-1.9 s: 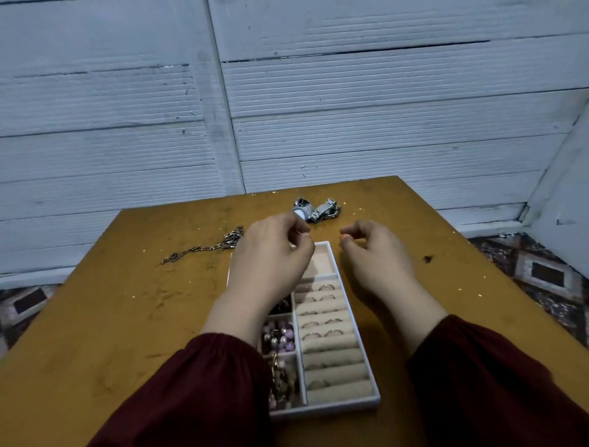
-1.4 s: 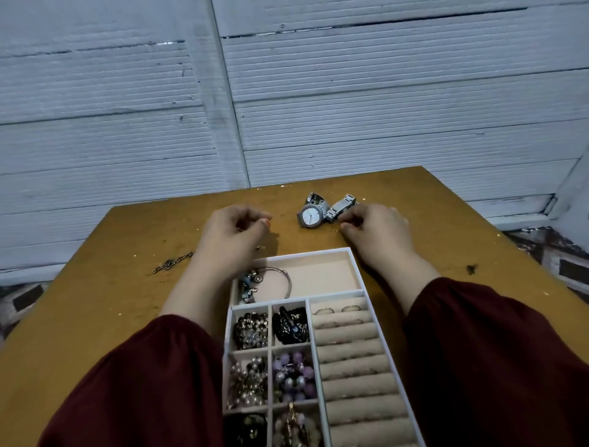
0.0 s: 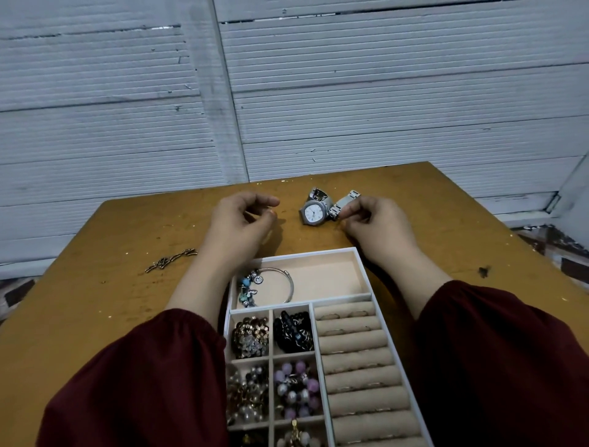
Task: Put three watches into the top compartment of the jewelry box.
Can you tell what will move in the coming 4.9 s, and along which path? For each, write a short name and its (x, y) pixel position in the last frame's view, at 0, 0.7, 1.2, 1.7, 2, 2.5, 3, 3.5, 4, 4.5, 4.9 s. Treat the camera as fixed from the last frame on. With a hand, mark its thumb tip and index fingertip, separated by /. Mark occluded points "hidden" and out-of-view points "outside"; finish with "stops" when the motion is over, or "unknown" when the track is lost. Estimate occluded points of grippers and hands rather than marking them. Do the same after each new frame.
silver watch with round white dial: (314, 213) (321, 220) (322, 231) (305, 204) (286, 193) (269, 245) (303, 436) (284, 439) (280, 439) outside (309, 415)
thin metal ring: hidden hidden hidden hidden (349, 212) (376, 256) (399, 429) outside outside stops
left hand: (272, 210)/(281, 202) (318, 224)/(314, 214) (321, 229)/(313, 230) (302, 204)/(298, 206) (281, 188)/(280, 199) (258, 237)/(262, 246) (283, 421)/(290, 439) (267, 425)/(272, 442) (259, 426)/(265, 444) (273, 439)/outside (293, 396)/(302, 421)
right hand: (347, 222)/(342, 221) (351, 216)/(347, 210) (349, 216)/(347, 210) (354, 213)/(355, 205) (352, 216)/(354, 208) (381, 260)/(391, 249) (411, 443)/(412, 445) outside outside outside (471, 368)/(453, 352)

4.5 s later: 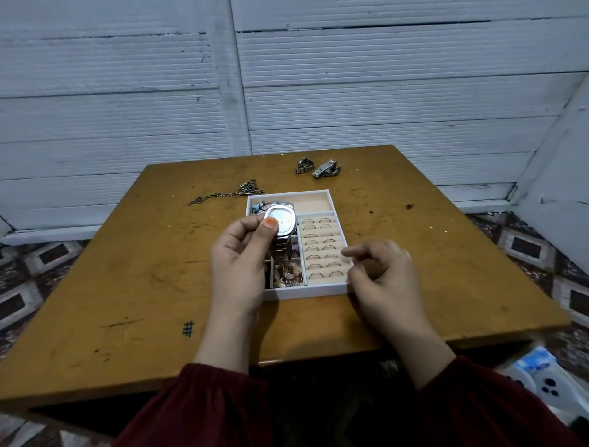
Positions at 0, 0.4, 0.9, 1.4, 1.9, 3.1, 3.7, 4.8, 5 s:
silver watch with round white dial: (280, 222) (289, 208) (302, 162) (322, 185) (317, 194) (318, 191) (318, 195) (318, 202) (319, 201)
left hand: (275, 219)/(277, 221) (283, 204)/(286, 206) (300, 157)/(300, 158) (318, 186)/(321, 184) (314, 195)/(321, 185) (313, 186)/(317, 183) (313, 190)/(316, 188) (314, 201)/(313, 189) (315, 197)/(317, 186)
right hand: (355, 267)/(339, 255) (376, 232)/(366, 222) (352, 206)/(346, 197) (347, 205)/(348, 198) stops

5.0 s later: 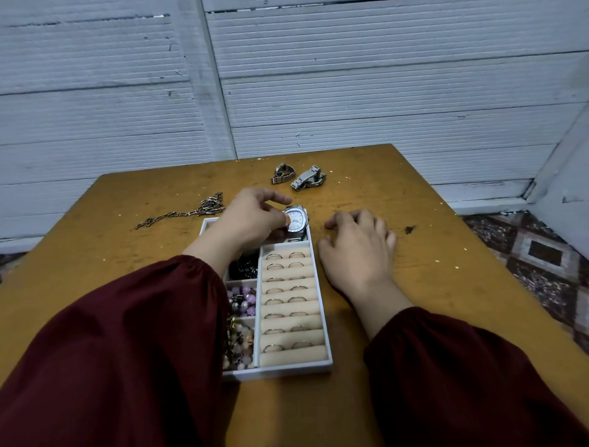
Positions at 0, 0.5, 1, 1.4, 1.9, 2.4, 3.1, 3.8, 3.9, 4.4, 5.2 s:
left hand: (287, 220)/(291, 205) (290, 223)/(288, 206) (289, 223)/(288, 205) (288, 217)/(288, 197) (293, 229)/(293, 200) (296, 232)/(292, 199) (293, 210)/(286, 187) (269, 177)/(273, 165) (269, 172)/(274, 163) (284, 157)/(278, 166) (284, 166)/(273, 169)
right hand: (325, 231)/(329, 217) (325, 230)/(328, 217) (325, 230)/(329, 217) (325, 230)/(328, 217) (325, 229)/(328, 216) (325, 231)/(329, 218) (325, 230)/(330, 217) (328, 193)/(329, 182) (324, 187)/(324, 177) (312, 185)/(310, 175) (307, 193)/(306, 174)

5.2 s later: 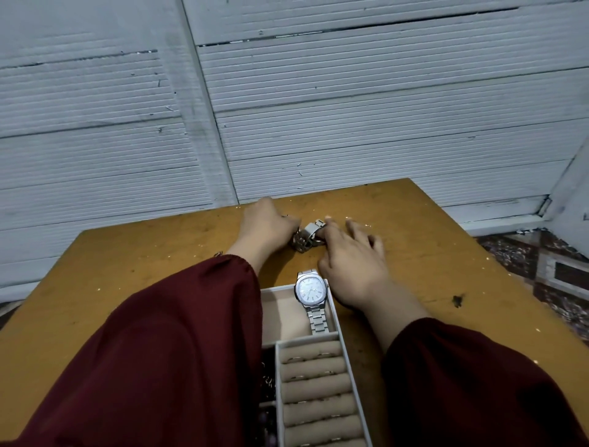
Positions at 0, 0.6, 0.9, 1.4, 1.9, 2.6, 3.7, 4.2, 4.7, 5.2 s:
small silver watch with rectangular dial: (298, 238) (296, 240) (295, 239) (290, 238) (277, 247) (278, 287) (287, 302) (284, 297) (284, 300) (285, 302)
silver watch with black dial: (314, 232) (318, 231) (327, 237) (324, 236) (325, 239) (358, 253) stops
left hand: (294, 217)/(281, 221) (301, 218)/(294, 212) (301, 218)/(294, 212) (295, 216)/(287, 212) (297, 210)/(279, 213) (281, 276)/(284, 262) (287, 291)/(289, 284) (285, 286)/(285, 277) stops
right hand: (324, 251)/(320, 225) (315, 244)/(320, 228) (318, 242)/(338, 224) (335, 221)/(337, 226) (323, 232)/(331, 230) (359, 245)/(365, 249) (353, 246)/(362, 251) (354, 246)/(361, 252) (352, 244)/(361, 250) (353, 245)/(361, 246)

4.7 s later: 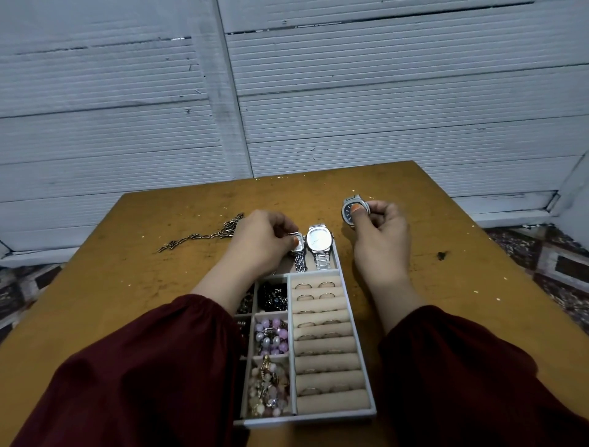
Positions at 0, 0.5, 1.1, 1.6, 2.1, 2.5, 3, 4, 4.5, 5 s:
small silver watch with rectangular dial: (296, 243) (297, 243) (297, 245) (289, 256) stops
silver watch with black dial: (355, 212) (356, 212) (356, 212) (358, 202) (314, 207) (285, 240) (281, 242) (287, 234) (283, 241) (287, 242)
left hand: (296, 236)/(297, 229) (295, 239)/(297, 229) (291, 229)/(298, 228) (271, 219)/(281, 218) (197, 254)/(210, 245) (198, 257)/(213, 246) (197, 256)/(214, 248) stops
right hand: (354, 203)/(361, 208) (355, 204)/(361, 205) (355, 204)/(363, 206) (356, 193)/(366, 195) (303, 207)/(306, 186) (274, 243)/(270, 225) (270, 248)/(267, 230) (275, 237)/(278, 224) (267, 240)/(271, 227) (270, 241)/(278, 226)

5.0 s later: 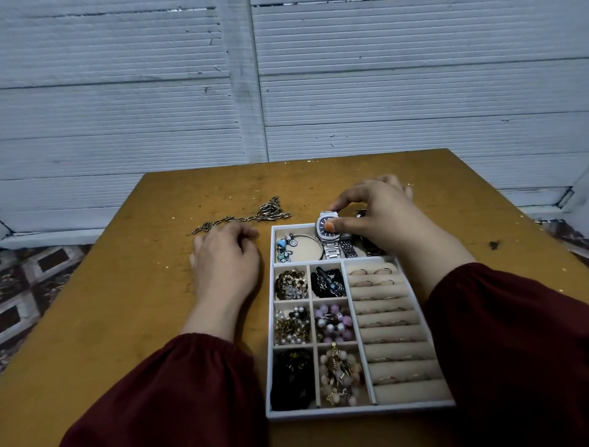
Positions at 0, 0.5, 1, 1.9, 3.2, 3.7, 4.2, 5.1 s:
metal link chain: (260, 213) (260, 213) (260, 213) (260, 213) (281, 214) (272, 223) (254, 243) (252, 257)
left hand: (242, 236)/(254, 229) (244, 235)/(255, 229) (245, 236)/(256, 229) (250, 214)/(249, 204) (261, 221)/(250, 216) (247, 193)/(243, 199) (237, 196)/(235, 203) (237, 244)/(235, 234)
right hand: (320, 225)/(326, 210) (325, 222)/(328, 214) (321, 217)/(321, 202) (391, 200)/(379, 194) (405, 221)/(387, 210) (423, 255)/(403, 239) (423, 266)/(405, 245) (418, 261)/(404, 247)

